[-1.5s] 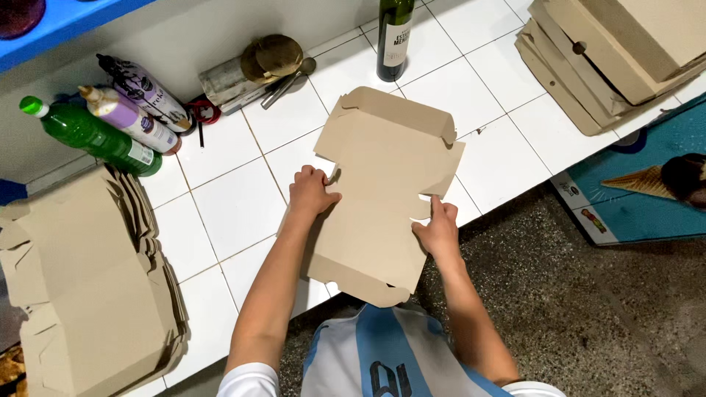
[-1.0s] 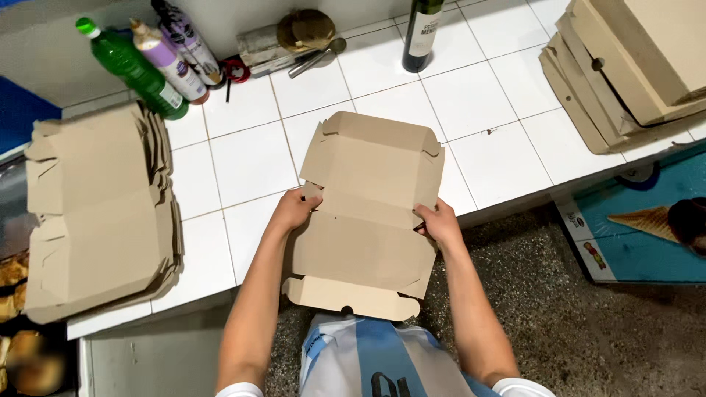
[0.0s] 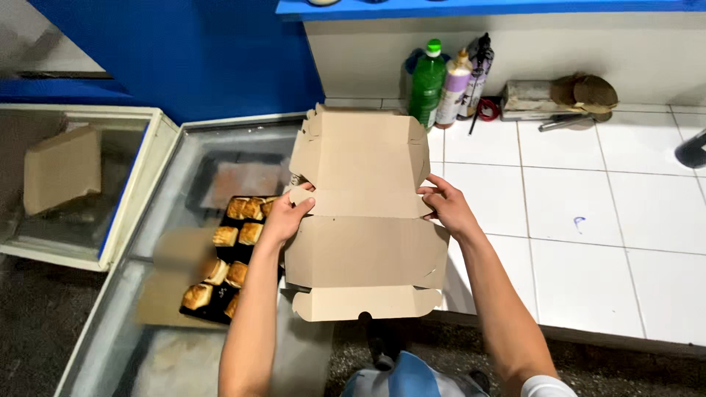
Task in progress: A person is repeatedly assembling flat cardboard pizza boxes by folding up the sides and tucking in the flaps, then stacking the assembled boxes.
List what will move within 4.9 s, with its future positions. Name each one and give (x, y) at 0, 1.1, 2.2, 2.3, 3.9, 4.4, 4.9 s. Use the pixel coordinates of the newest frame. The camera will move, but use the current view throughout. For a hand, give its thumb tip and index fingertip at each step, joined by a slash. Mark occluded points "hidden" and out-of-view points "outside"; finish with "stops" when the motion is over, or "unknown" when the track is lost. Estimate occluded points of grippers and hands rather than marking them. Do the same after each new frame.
flat unfolded cardboard box: (364, 207) (345, 189) stops
left hand: (313, 203)/(308, 186) (339, 206)/(331, 183) (363, 213)/(357, 196) (373, 216)/(367, 200) outside outside outside
right hand: (425, 198)/(426, 177) (345, 237)/(360, 208) (393, 241)/(400, 231) (412, 247)/(418, 241) outside outside outside

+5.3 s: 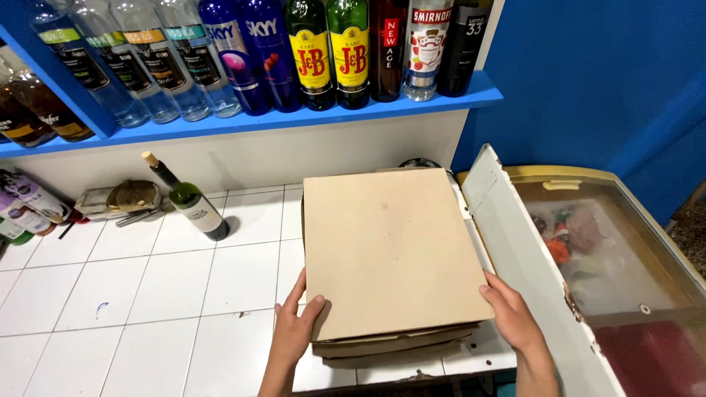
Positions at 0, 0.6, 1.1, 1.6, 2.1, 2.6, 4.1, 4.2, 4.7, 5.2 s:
cardboard pizza box lid: (392, 251) (240, 317) (126, 359) (113, 332) (98, 321) (101, 309) (206, 301) (181, 305) (222, 321) (243, 296)
cardboard pizza box base with notches: (393, 270) (261, 317) (159, 354) (142, 332) (131, 324) (115, 347) (144, 324) (145, 323) (130, 322) (132, 321)
left hand: (320, 296)/(307, 267) (145, 389)/(146, 355) outside (49, 379)/(48, 363) (43, 363)/(36, 346) outside/(18, 338) (22, 378)/(34, 353) (26, 380)/(37, 353) (63, 378)/(63, 359) (150, 393)/(153, 380)
right hand: (484, 285)/(484, 271) (332, 332)/(335, 301) (203, 368)/(213, 340) (162, 358)/(182, 330) (135, 357)/(170, 323) (126, 375)/(169, 330) outside/(175, 385) outside/(142, 378) outside/(194, 375) (193, 363)/(219, 350)

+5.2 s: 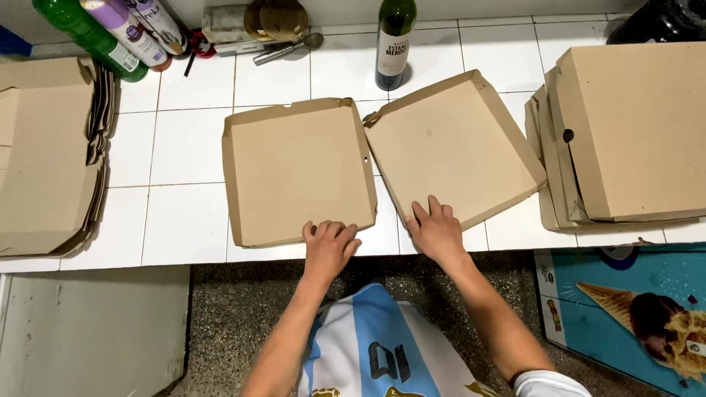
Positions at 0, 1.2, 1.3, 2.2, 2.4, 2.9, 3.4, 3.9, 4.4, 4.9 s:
cardboard pizza box base with notches: (298, 173) (284, 175) (285, 172) (293, 169) (295, 170) (311, 168) (319, 167) (317, 169) (313, 171) (306, 173)
left hand: (356, 240)/(354, 229) (342, 245)/(339, 250) (342, 245)/(338, 249) (342, 258)/(340, 255) (331, 261)/(331, 245) (308, 241)/(309, 236) (266, 245)/(267, 240) (270, 248)/(268, 246) (268, 250)/(270, 249) (239, 245)/(256, 231)
right hand: (407, 217)/(415, 206) (347, 235)/(350, 233) (347, 235)/(352, 234) (344, 230)/(348, 230) (358, 233)/(359, 230) (340, 234)/(338, 219) (331, 243)/(331, 237) (291, 244)/(295, 242) (281, 247)/(284, 247) (292, 261)/(294, 260)

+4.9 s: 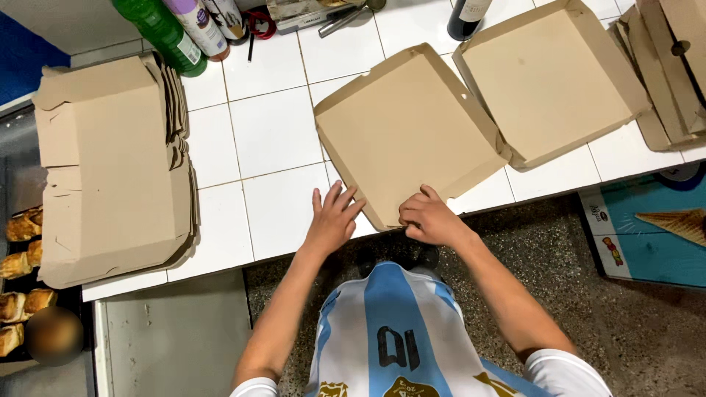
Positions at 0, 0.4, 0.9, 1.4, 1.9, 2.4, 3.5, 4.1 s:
cardboard pizza box base with notches: (408, 135) (377, 131) (396, 126) (394, 121) (397, 119) (371, 130) (386, 131) (387, 127)
left hand: (350, 220)/(363, 203) (370, 204)/(367, 202) (342, 207)/(336, 199) (354, 210)/(351, 207) (352, 214)/(348, 213) (344, 220)/(348, 203) (351, 208)/(342, 204) (343, 216)/(341, 210)
right hand: (406, 226)/(407, 225) (422, 210)/(411, 202) (422, 192)/(419, 186) (368, 206)/(370, 204) (373, 201)/(376, 199) (390, 219)/(384, 222) (389, 206)/(383, 197) (359, 206)/(367, 208)

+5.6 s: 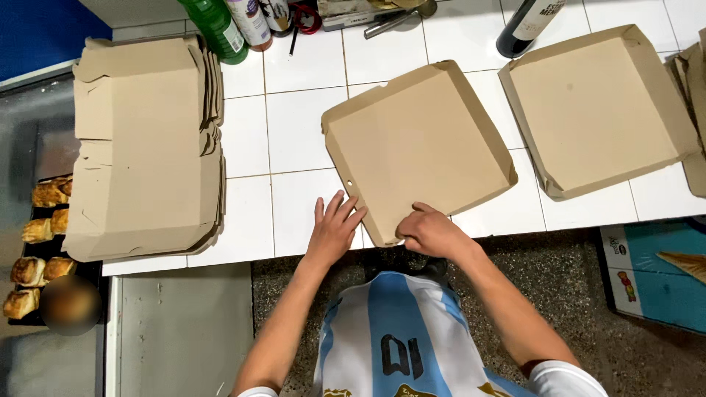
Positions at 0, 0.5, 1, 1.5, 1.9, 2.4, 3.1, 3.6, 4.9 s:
cardboard pizza box base with notches: (418, 150) (398, 136) (411, 136) (407, 141) (408, 156) (397, 163) (409, 173) (381, 179) (83, 144)
left hand: (354, 228)/(365, 211) (400, 214)/(395, 209) (345, 215)/(341, 200) (348, 218)/(338, 210) (329, 169)/(319, 158) (303, 157)/(305, 149) (331, 200)/(324, 195) (303, 226)/(304, 224) (67, 171)/(63, 160)
right hand: (403, 241)/(406, 239) (408, 234)/(401, 210) (429, 204)/(428, 199) (410, 215)/(407, 206) (414, 225)/(416, 222) (444, 186)/(443, 171) (478, 160)/(467, 160) (448, 169)/(441, 169) (194, 180)/(203, 151)

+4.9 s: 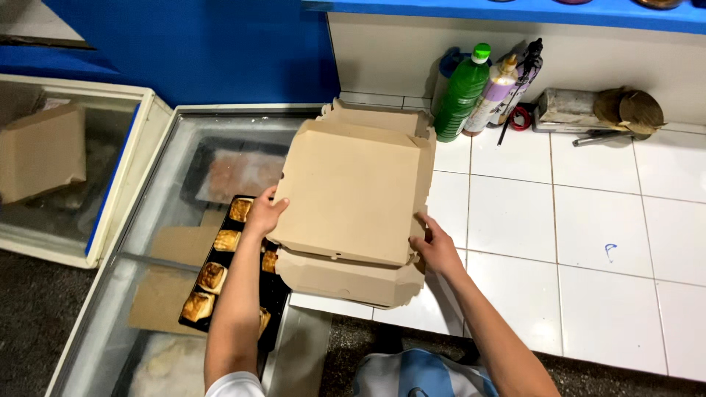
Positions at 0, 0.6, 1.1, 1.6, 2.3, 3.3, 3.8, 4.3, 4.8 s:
cardboard pizza box lid: outside outside outside outside outside outside (665, 272) (630, 261) (581, 238)
cardboard pizza box base with notches: (353, 193) (366, 199) (367, 198) (363, 196) (372, 192) stops
left hand: (287, 200)/(281, 189) (303, 208)/(293, 179) (305, 212)/(302, 194) (340, 210)/(337, 193) outside outside outside outside outside
right hand: (413, 242)/(419, 215) (425, 243)/(426, 228) (427, 242)/(428, 228) (466, 264)/(467, 275) outside outside outside outside outside

